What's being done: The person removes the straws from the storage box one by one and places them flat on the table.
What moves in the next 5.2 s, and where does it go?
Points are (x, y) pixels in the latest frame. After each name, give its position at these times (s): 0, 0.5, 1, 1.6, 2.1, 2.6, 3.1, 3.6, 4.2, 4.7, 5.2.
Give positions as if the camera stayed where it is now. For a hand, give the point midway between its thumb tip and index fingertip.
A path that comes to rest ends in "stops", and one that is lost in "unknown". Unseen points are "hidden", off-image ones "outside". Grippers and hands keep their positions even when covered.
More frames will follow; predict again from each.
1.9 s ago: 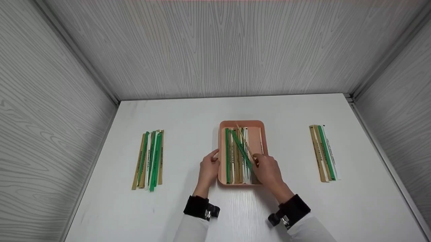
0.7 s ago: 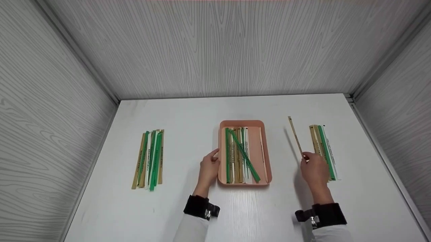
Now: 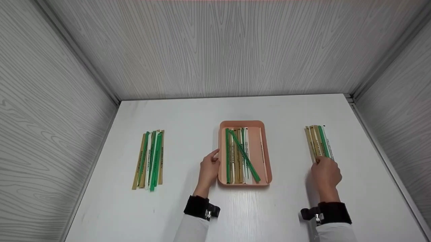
green wrapped straw: (245, 156) (245, 156) (245, 156) (245, 156) (245, 155) (246, 155) (263, 142) (294, 145) (308, 152) stops
right hand: (313, 159) (303, 153) (268, 152) (250, 160) (248, 161) (249, 160) (265, 154) (294, 155) (307, 157) (278, 152) (249, 158)

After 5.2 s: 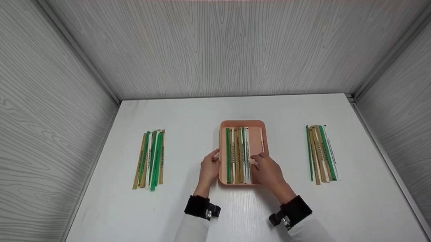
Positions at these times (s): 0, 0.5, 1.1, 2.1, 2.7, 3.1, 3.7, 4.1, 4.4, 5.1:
white paper-wrapped straw: (249, 155) (249, 155) (249, 154) (250, 151) (268, 138) (298, 144) (316, 153) stops
right hand: (249, 158) (246, 164) (246, 165) (249, 160) (271, 151) (298, 155) (317, 158) (301, 154) (279, 151) (250, 160)

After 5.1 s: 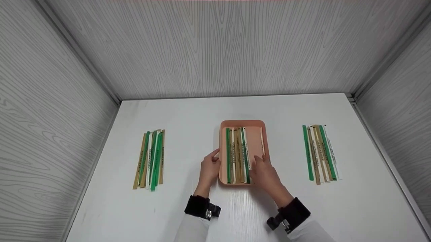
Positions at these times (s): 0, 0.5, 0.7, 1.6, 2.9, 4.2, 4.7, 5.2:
white paper-wrapped straw: (263, 153) (261, 153) (259, 154) (255, 154) (280, 141) (312, 152) stops
right hand: (250, 160) (250, 161) (251, 167) (252, 165) (282, 153) (301, 154) (258, 156) (244, 164)

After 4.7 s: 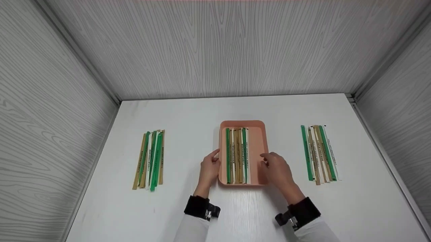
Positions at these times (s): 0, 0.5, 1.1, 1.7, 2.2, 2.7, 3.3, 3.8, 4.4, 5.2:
white paper-wrapped straw: (247, 155) (247, 155) (248, 155) (250, 155) (249, 151) (260, 146) (295, 145) (314, 153) (309, 152) (309, 152)
right hand: (258, 156) (243, 164) (243, 165) (248, 162) (249, 157) (261, 152) (295, 150) (315, 153) (299, 151) (243, 161)

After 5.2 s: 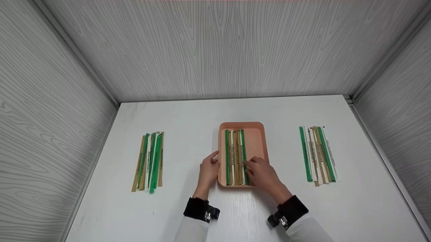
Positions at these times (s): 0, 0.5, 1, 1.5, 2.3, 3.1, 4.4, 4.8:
green wrapped straw: (244, 157) (246, 156) (249, 156) (249, 156) (249, 156) (288, 144) (313, 152) (313, 152)
right hand: (243, 163) (244, 165) (246, 164) (247, 165) (248, 160) (289, 153) (302, 153) (280, 150)

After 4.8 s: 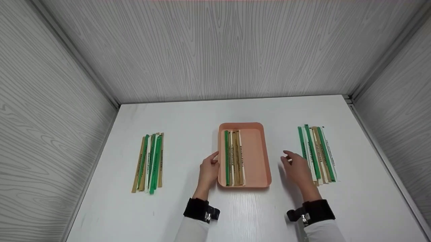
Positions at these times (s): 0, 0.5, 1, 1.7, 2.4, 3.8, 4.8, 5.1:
brown paper-wrapped straw: (230, 158) (230, 158) (230, 158) (230, 158) (229, 155) (231, 158) (203, 142) (175, 148)
left hand: (216, 153) (216, 153) (216, 153) (225, 144) (231, 158) (231, 163) (200, 152) (172, 157)
right hand: (280, 150) (263, 147) stops

